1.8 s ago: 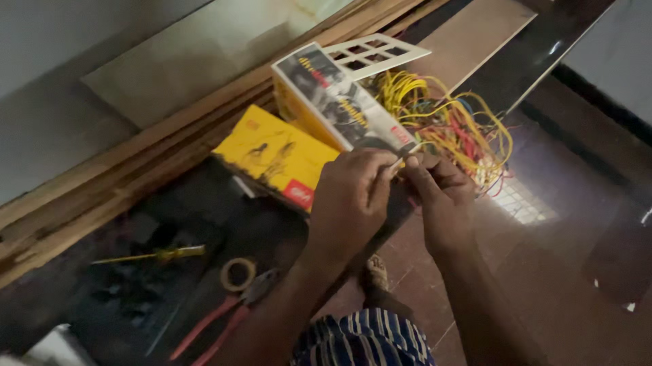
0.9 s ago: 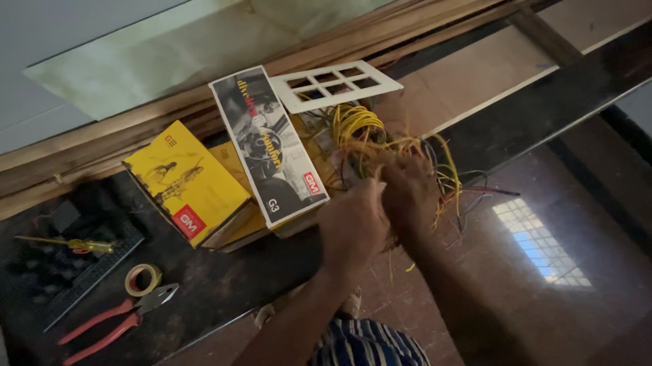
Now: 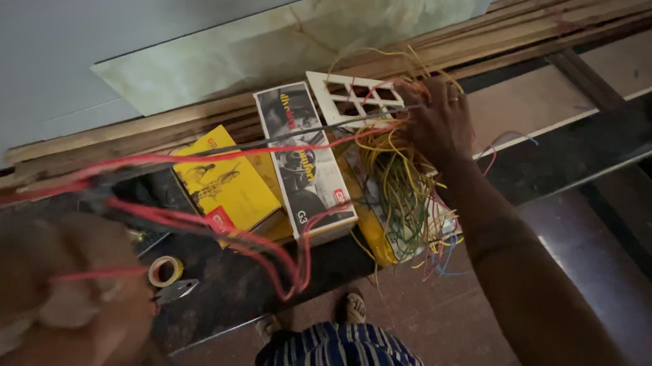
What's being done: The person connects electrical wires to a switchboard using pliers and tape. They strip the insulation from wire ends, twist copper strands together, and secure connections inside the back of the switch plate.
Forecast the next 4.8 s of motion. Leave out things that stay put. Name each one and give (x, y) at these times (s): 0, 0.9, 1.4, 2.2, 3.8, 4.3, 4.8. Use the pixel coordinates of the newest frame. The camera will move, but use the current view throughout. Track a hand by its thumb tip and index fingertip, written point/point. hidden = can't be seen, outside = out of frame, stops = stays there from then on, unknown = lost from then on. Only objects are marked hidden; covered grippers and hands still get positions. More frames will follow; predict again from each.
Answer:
red wire: (204, 193) (216, 152) (206, 162) (110, 206) hidden (29, 112) outside
tangled bundle of coloured wires: (407, 163) (413, 159) (408, 144) (408, 144) (347, 59) (339, 102) (339, 102)
white switch plate frame: (357, 100) (355, 87) (355, 87) (355, 87) (343, 56) hidden hidden
black wire: (275, 140) (233, 96) (236, 122) (179, 172) hidden outside outside
left hand: outside/(50, 162) (161, 81)/(187, 90) (168, 158)/(160, 145) (76, 153)/(69, 133) unknown
right hand: (413, 121)/(403, 83) (407, 134)/(404, 109) (345, 176)/(345, 156) (164, 280)/(157, 276) (347, 99)/(361, 47) (132, 103)/(136, 50) (25, 92)/(35, 96)

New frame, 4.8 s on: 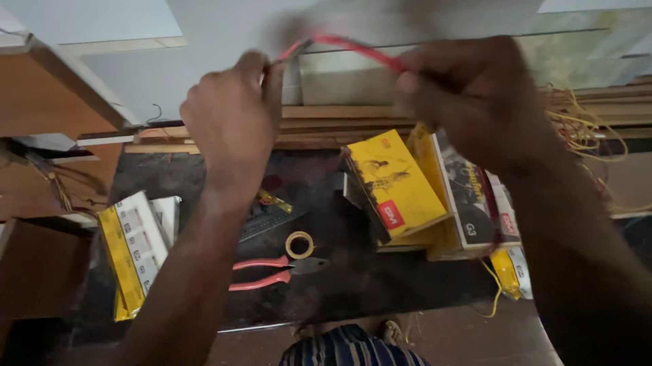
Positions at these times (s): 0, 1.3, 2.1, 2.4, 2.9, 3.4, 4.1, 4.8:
red wire: (341, 43) (244, 114) (267, 125) (273, 137) (287, 140) (243, 139) (265, 124) (207, 158)
black wire: (311, 43) hidden (302, 132) (314, 144) (316, 156) (320, 143) (327, 131) (301, 78)
left hand: (278, 62)/(258, 68) (246, 124)/(264, 113) (245, 135)/(274, 139) (261, 155)/(264, 148) (253, 189)/(268, 212) (164, 166)/(198, 173) (231, 167)/(243, 177) (232, 146)/(258, 155)
right hand: (412, 75)/(401, 80) (305, 103)/(297, 90) (273, 59)/(257, 69) (270, 74)/(252, 79) (298, 62)/(286, 65) (334, 55)/(319, 66) (330, 52)/(313, 63) (281, 87)/(271, 98)

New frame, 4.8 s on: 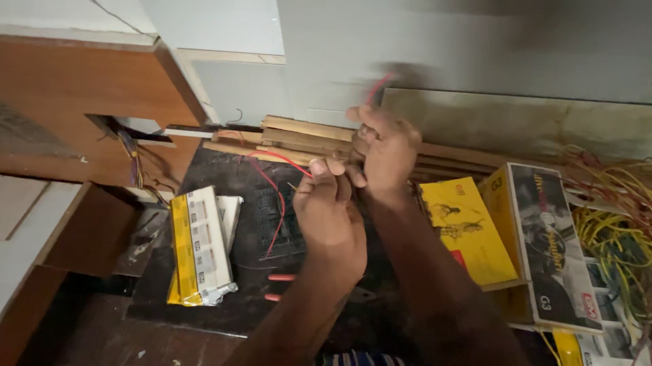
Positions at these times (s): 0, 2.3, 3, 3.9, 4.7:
red-handled pliers: (290, 288) (290, 288) (290, 288) (290, 288) (302, 281)
red wire: (290, 165) (641, 88) (457, 255) (329, 183) (263, 174)
black wire: (377, 99) (604, 119) (497, 122) stops
left hand: (318, 159)/(341, 172) (593, 27)/(601, 30) (451, 265)/(454, 246) (316, 190)/(325, 185) (198, 143)/(206, 140)
right hand: (371, 109)/(357, 118) outside (431, 247)/(422, 233) (320, 193)/(319, 193) (337, 308)/(334, 274)

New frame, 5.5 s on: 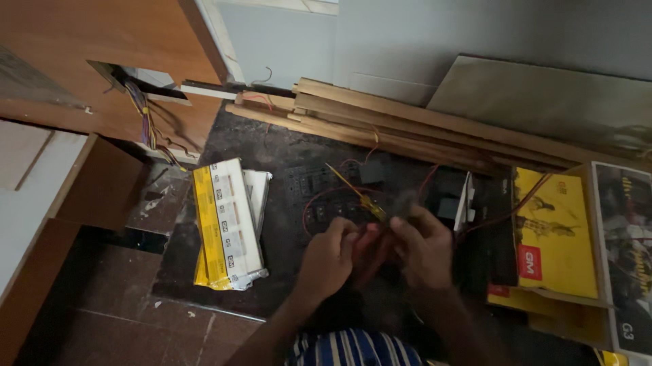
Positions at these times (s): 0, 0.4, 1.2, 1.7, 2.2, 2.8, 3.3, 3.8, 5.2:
red-handled pliers: (385, 234) (370, 199) (355, 198) (356, 201) (364, 206) (357, 208) (367, 248) (362, 264) (362, 264)
yellow tester screwdriver: (361, 196) (361, 196) (361, 196) (361, 196) (361, 196) (361, 196) (361, 196) (361, 196) (428, 188)
red wire: (341, 189) (372, 158) (408, 208) (407, 208) (416, 195) (405, 208) (370, 197) (376, 203) (369, 196)
left hand: (353, 234)/(352, 231) (340, 197)/(347, 198) (334, 174)/(330, 173) (333, 182)/(328, 183) (360, 210)/(324, 206) (350, 199)/(318, 207) (325, 188)/(316, 178) (332, 183)/(337, 187) (339, 190)/(344, 184)
right hand: (396, 219)/(393, 212) (358, 216)/(352, 201) (349, 229)/(353, 225) (356, 221)/(368, 207) (362, 226)/(372, 237) (352, 224)/(355, 232) (362, 261)/(375, 243) (445, 313)/(434, 261) (399, 202)/(392, 218)

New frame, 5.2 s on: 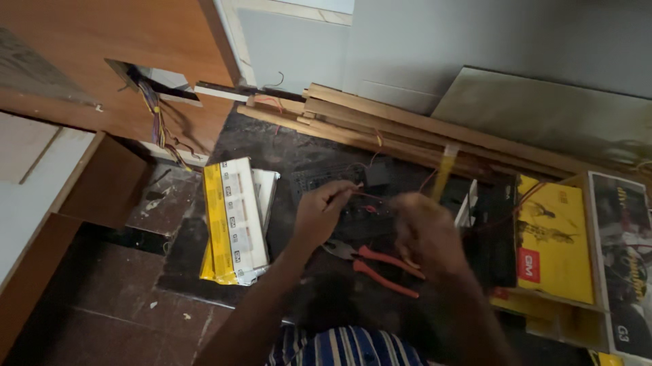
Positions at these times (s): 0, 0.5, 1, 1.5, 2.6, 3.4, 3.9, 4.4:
yellow tester screwdriver: (441, 183) (365, 211) (370, 201) (380, 212) (374, 190) (383, 190) (382, 191) (386, 186)
red wire: (377, 198) (356, 199) (358, 203) (367, 199) (360, 197) stops
left hand: (348, 192)/(353, 186) (348, 208)/(353, 202) stops
right hand: (406, 204)/(399, 220) (364, 212)/(363, 205) (358, 221)/(369, 196) (391, 225)/(394, 227) (366, 200)/(363, 206) (360, 207)/(359, 212) (362, 208)/(362, 202) (365, 204)/(363, 199)

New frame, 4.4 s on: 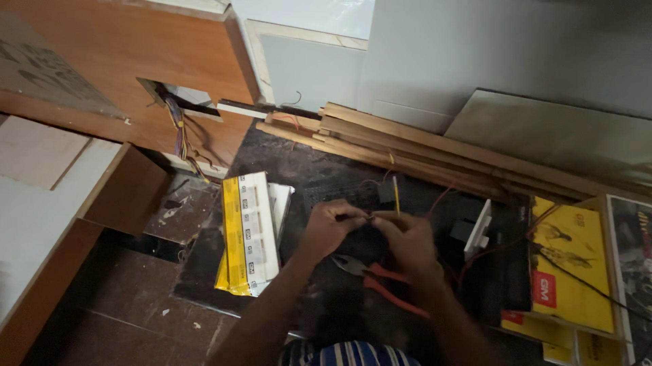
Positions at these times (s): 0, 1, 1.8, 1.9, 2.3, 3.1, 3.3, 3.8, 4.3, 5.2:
yellow tester screwdriver: (397, 203) (394, 206) (376, 207) (375, 209) (406, 214) (410, 220) (409, 220) (407, 221) (406, 222) (395, 225)
red wire: (371, 217) (370, 220) (360, 197) (357, 192) (357, 183) (366, 187) (363, 186) (359, 184) (350, 180) (341, 181)
left hand: (362, 222)/(363, 216) (367, 224)/(368, 218) (371, 228)/(367, 221) (363, 221)/(361, 213) (360, 215)/(357, 208) (373, 217)/(369, 212) (372, 214)/(367, 209) (368, 214)/(364, 209) (356, 215)/(354, 211) (354, 224)/(346, 219)
right hand: (376, 220)/(374, 215) (372, 225)/(373, 222) (370, 227)/(371, 222) (368, 230)/(372, 222) (390, 236)/(391, 231) (395, 239)/(398, 238) (394, 238)/(396, 237) (393, 240)/(393, 240) (393, 243)/(396, 239) (403, 228)/(407, 218)

